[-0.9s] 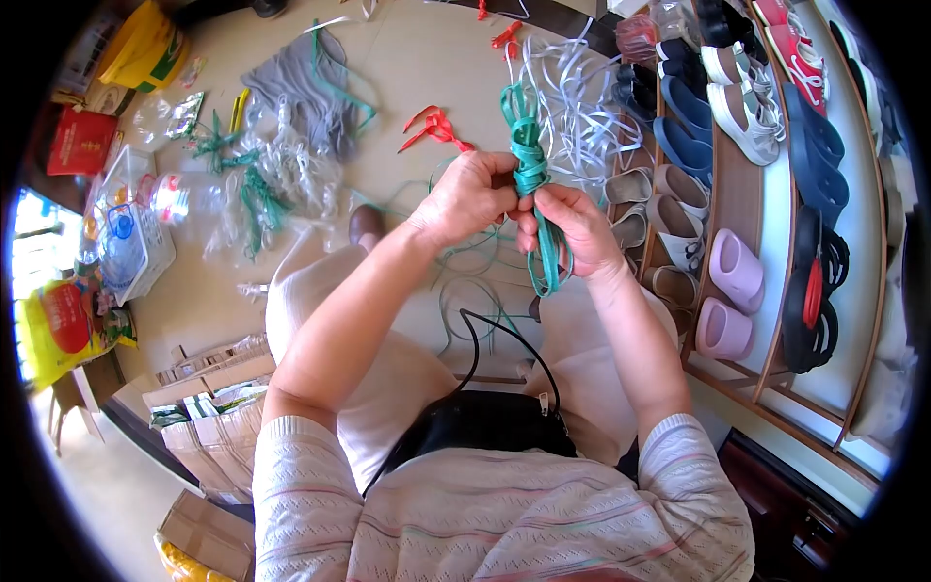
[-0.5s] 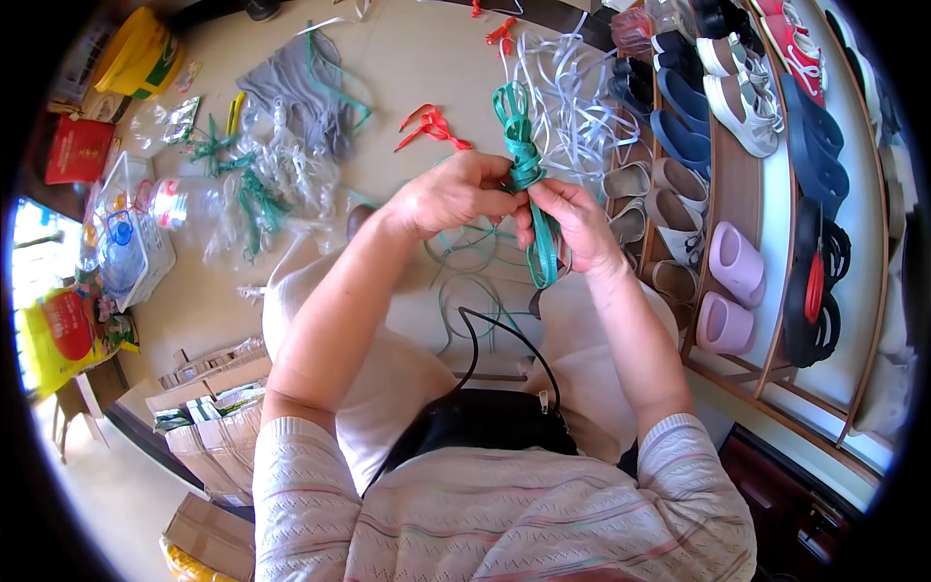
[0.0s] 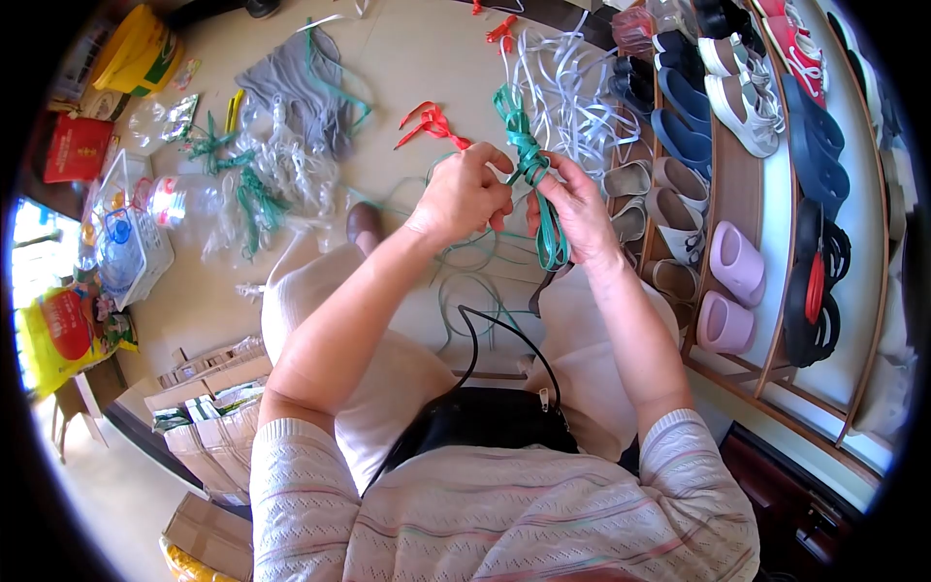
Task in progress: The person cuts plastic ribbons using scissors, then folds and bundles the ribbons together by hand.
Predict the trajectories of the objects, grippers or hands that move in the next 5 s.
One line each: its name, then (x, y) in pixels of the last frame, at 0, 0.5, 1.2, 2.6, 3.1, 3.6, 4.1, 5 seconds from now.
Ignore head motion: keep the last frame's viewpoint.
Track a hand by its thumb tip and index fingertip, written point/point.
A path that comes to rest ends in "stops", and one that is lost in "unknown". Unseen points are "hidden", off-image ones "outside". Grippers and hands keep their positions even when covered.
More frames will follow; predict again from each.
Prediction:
folded green ribbon bundle: (531, 163) (551, 162) (548, 159) (547, 150) (537, 148) (537, 154) (540, 163) (559, 169)
left hand: (503, 192)/(509, 186) (523, 188)/(554, 196) (533, 182)/(524, 177) (527, 174)/(521, 183) (519, 175)/(513, 178) (517, 172)/(510, 163) (521, 176)/(525, 157) (537, 189)/(520, 191)
right hand: (540, 170)/(530, 170) (565, 163)/(546, 166) (555, 162)/(541, 165) (541, 168)/(535, 166) (530, 168)/(534, 165) (525, 182)/(532, 179) (535, 190)/(541, 184) (555, 196)/(547, 176)

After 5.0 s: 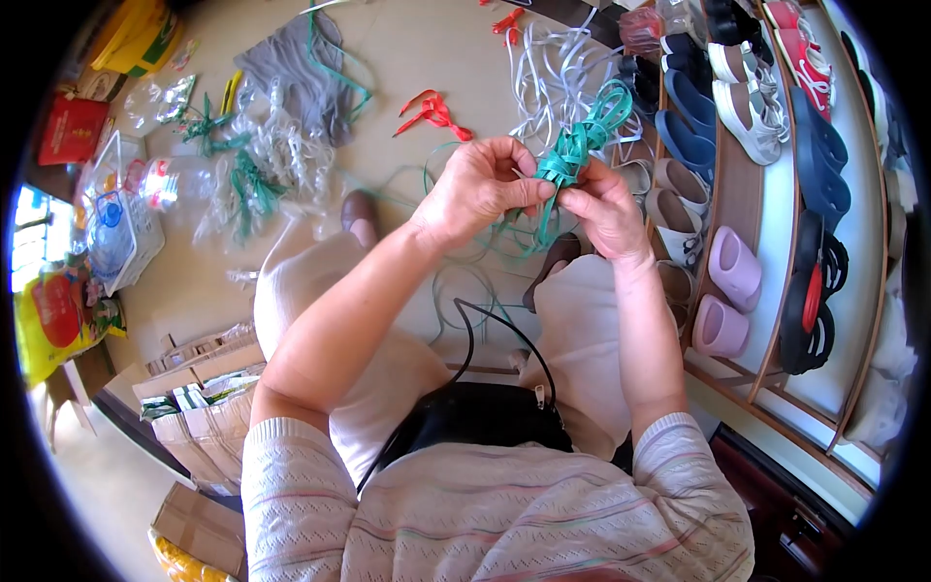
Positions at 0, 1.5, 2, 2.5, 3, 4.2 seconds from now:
folded green ribbon bundle: (563, 164) (280, 108) (277, 154) stops
long loose green ribbon: (473, 250) (473, 250) (473, 250) (452, 193) (470, 256) (404, 556)
left hand: (549, 184)/(530, 185) (287, 134)/(282, 107) (400, 154)/(401, 127) (430, 163)/(436, 133) (511, 134)/(512, 131) (512, 288)/(532, 248)
right hand: (565, 193)/(558, 172) (517, 261)/(523, 259) (510, 273)/(511, 267) (489, 274)/(489, 274) (606, 173)/(592, 175) (547, 337)/(546, 333)

